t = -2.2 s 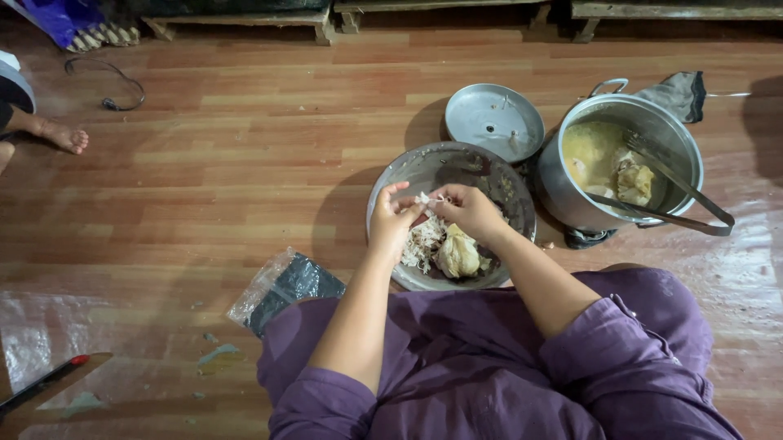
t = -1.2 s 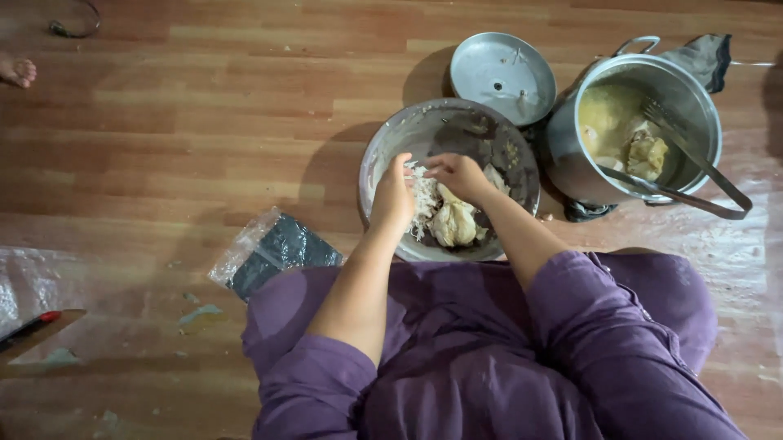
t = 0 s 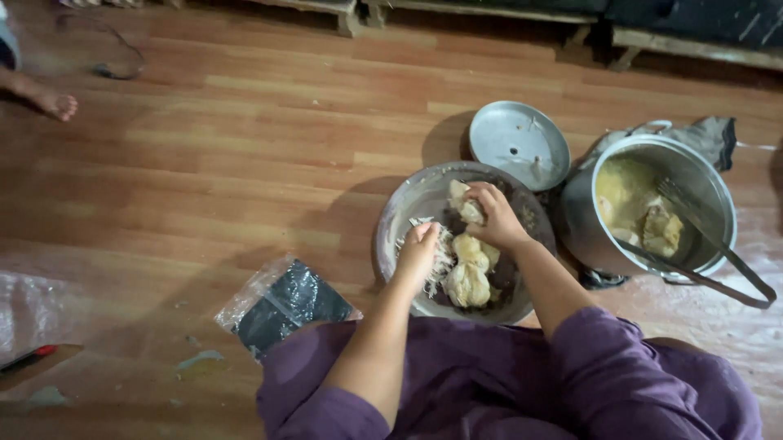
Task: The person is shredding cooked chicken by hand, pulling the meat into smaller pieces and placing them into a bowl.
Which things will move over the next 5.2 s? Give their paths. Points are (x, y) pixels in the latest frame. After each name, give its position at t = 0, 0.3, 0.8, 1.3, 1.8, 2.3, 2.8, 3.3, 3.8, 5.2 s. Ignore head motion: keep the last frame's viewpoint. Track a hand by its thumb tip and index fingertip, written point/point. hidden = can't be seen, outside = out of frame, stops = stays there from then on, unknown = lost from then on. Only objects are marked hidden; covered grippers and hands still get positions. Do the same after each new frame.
cooked chicken breast piece: (467, 203) (421, 221) (432, 231) (432, 226) (424, 230) (430, 221) (444, 225) (447, 228) (421, 228) (429, 239)
pale chicken meat chunk: hidden hidden hidden hidden hidden hidden hidden hidden (481, 233) (525, 268)
left hand: (435, 224)/(431, 225) (409, 209)/(432, 214) (419, 213)/(441, 217) (428, 217)/(443, 224) (416, 213)/(426, 215) (423, 224)/(419, 221) (449, 226)/(438, 223) (459, 218)/(465, 226) (433, 232)/(420, 218) (412, 216)/(429, 224)
right hand: (466, 230)/(466, 197) (426, 262)/(423, 209) (462, 243)/(462, 223) (452, 249)/(463, 238) (498, 207)/(496, 201) (539, 154)/(532, 144) (453, 252)/(456, 210) (449, 252)/(460, 219) (484, 237)/(478, 217) (454, 264)/(450, 252)

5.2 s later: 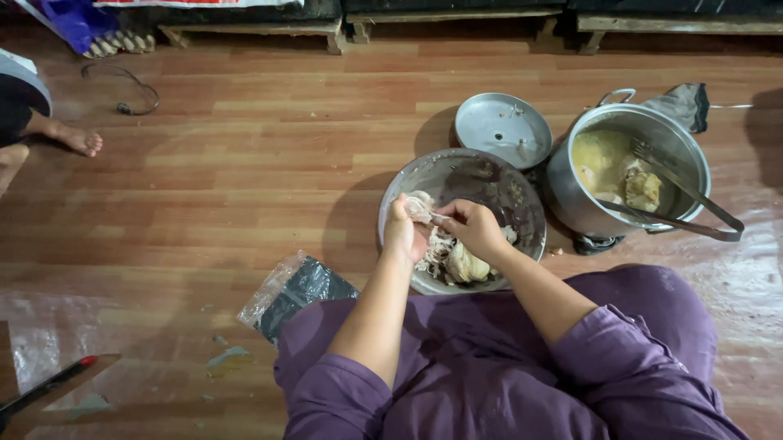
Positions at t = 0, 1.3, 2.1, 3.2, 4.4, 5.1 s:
left hand: (403, 193)/(419, 199) (438, 208)/(416, 197) (426, 199)/(415, 200) (434, 204)/(427, 203) (424, 215)/(426, 208) (431, 210)/(428, 204)
right hand: (440, 224)/(437, 215) (462, 194)/(453, 191) (447, 212)/(442, 201) (442, 216)/(442, 208) (438, 219)/(435, 188) (447, 213)/(443, 208)

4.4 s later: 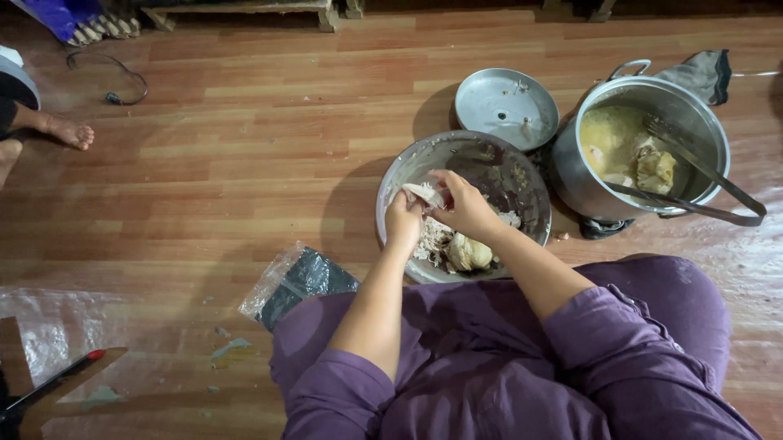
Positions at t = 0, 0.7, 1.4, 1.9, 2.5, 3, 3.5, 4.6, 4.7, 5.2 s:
left hand: (419, 206)/(421, 198) (426, 201)/(423, 194) (420, 194)/(411, 190) (429, 202)/(414, 191) (424, 194)/(411, 187) (425, 193)/(412, 183) (422, 195)/(410, 190) (435, 200)/(421, 185) (438, 201)/(424, 185) (420, 197)/(410, 191)
right hand: (433, 210)/(429, 177) (443, 203)/(439, 198) (446, 192)/(443, 179) (444, 196)/(443, 190) (455, 183)/(449, 174) (452, 180)/(446, 176) (443, 190)/(441, 190) (450, 185)/(446, 181) (456, 180)/(451, 174) (446, 194)/(441, 192)

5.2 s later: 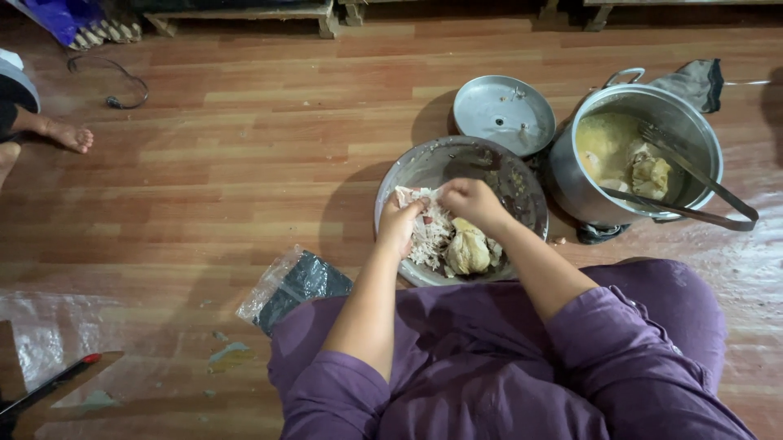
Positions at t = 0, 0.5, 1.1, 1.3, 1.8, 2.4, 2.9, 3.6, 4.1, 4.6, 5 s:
left hand: (417, 199)/(408, 194) (426, 201)/(415, 191) (414, 202)/(404, 194) (425, 203)/(421, 201) (428, 203)/(419, 197) (433, 201)/(423, 196) (422, 202)/(410, 196) (420, 192)/(418, 195) stops

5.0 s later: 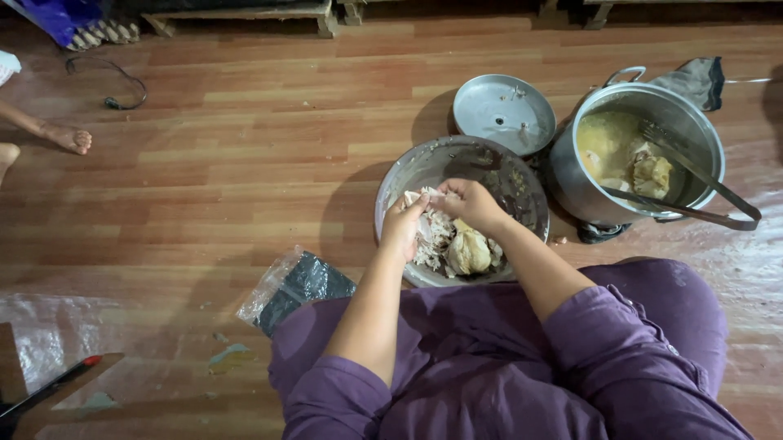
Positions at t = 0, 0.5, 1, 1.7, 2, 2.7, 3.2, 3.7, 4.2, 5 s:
left hand: (420, 199)/(416, 196) (418, 198)/(411, 200) (429, 197)/(424, 196) (404, 197)/(410, 199) (428, 203)/(427, 201) (427, 201)/(417, 196) (429, 198)/(425, 193) (433, 200)/(427, 190) (429, 196)/(430, 193) (433, 204)/(420, 215)
right hand: (438, 203)/(434, 197) (440, 198)/(437, 193) (453, 185)/(448, 190) (442, 196)/(437, 193) (429, 204)/(428, 188) (435, 202)/(431, 186) (441, 201)/(439, 185) (440, 189)/(437, 182) (453, 182)/(445, 177) (438, 210)/(434, 205)

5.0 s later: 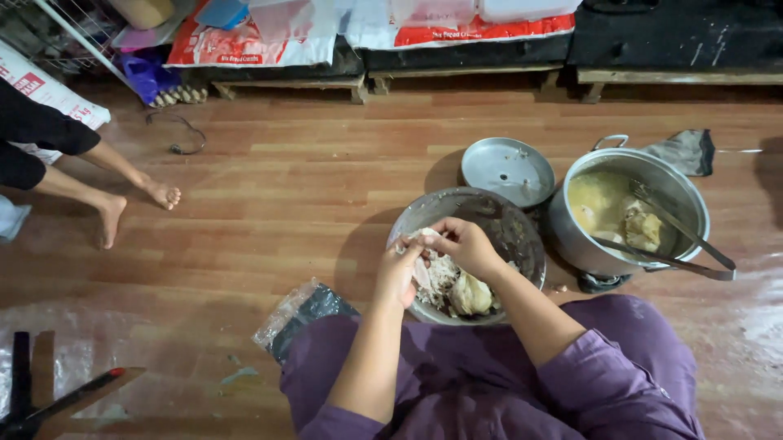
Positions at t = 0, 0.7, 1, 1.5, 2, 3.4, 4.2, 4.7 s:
cooked chicken breast piece: (421, 238) (434, 237) (434, 236) (437, 242) (430, 249) (423, 257) (439, 244) (449, 236)
left hand: (428, 236)/(418, 246) (434, 235)/(431, 235) (435, 240)/(432, 235) (432, 242)/(428, 242) (423, 245)/(421, 242) (411, 242)/(401, 233) (424, 249)/(401, 229) (433, 247)/(431, 241)
right hand: (430, 240)/(427, 236) (453, 229)/(445, 234) (446, 230)/(440, 235) (449, 234)/(444, 236) (444, 240)/(437, 242) (432, 243)/(435, 243) (428, 252)/(430, 241) (438, 244)/(439, 235)

